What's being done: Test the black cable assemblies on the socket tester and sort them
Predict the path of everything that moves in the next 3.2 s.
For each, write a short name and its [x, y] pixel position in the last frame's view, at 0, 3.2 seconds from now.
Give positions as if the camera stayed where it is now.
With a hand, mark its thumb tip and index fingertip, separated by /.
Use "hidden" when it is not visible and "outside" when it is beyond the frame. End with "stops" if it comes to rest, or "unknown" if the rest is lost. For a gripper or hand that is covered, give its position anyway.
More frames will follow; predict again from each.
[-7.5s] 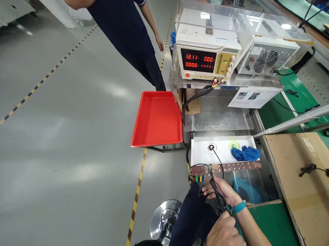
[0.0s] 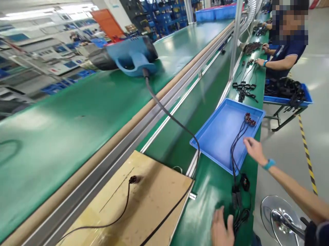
black cable assembly: [236, 191] outside
left hand: [228, 215]/[224, 207] outside

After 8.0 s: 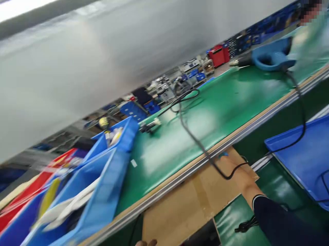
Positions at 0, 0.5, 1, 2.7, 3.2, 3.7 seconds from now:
black cable assembly with inline module: hidden [288, 199] [277, 207] hidden outside outside

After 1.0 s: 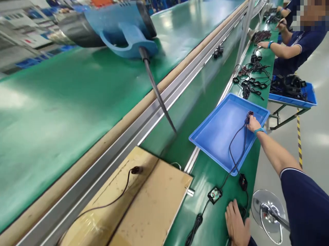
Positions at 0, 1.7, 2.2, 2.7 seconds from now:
black cable assembly with inline module: [216, 193] hidden outside outside
left hand: [249, 219]/[235, 201] outside outside unknown

